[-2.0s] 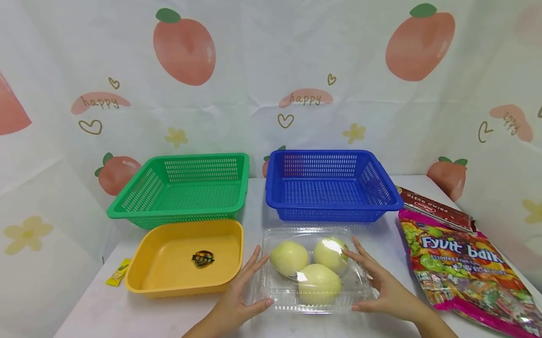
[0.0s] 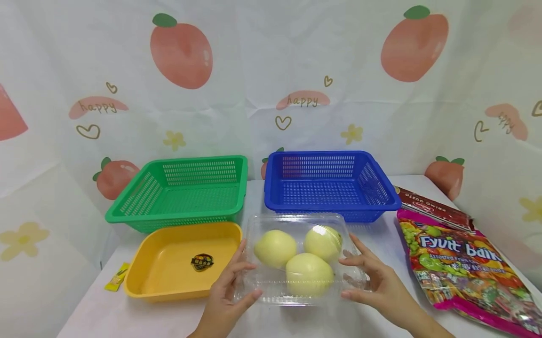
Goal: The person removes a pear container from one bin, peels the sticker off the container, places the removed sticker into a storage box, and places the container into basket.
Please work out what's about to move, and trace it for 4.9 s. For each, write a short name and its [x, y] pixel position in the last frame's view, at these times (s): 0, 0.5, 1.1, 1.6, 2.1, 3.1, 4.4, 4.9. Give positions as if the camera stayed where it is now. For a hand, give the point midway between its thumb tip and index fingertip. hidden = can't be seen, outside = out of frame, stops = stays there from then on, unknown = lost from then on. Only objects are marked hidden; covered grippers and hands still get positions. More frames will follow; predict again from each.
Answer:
clear plastic container of pears: [297, 259] [287, 244] [264, 219] [246, 204] [235, 192] [207, 180] [196, 177] [196, 181]
left hand: [256, 281] [242, 271] [215, 242] [197, 222] [189, 207] [163, 178] [156, 163] [157, 166]
right hand: [339, 276] [334, 261] [306, 232] [287, 210] [277, 194] [243, 168] [223, 160] [222, 163]

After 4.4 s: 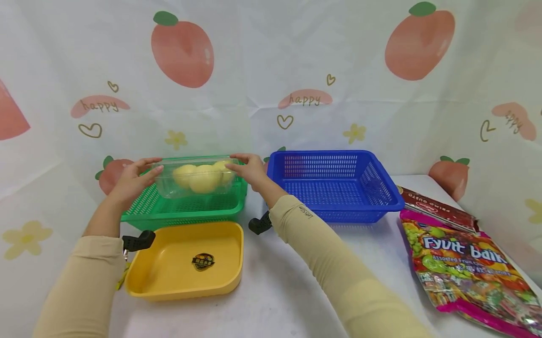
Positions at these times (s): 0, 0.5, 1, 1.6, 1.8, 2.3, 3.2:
clear plastic container of pears: [196, 177] [197, 180] [197, 187] [197, 190] stops
left hand: [157, 162] [158, 165] [160, 175] [159, 180] [159, 183] [161, 185] [165, 195]
right hand: [224, 160] [222, 163] [223, 170] [221, 172] [218, 175] [216, 179] [211, 188]

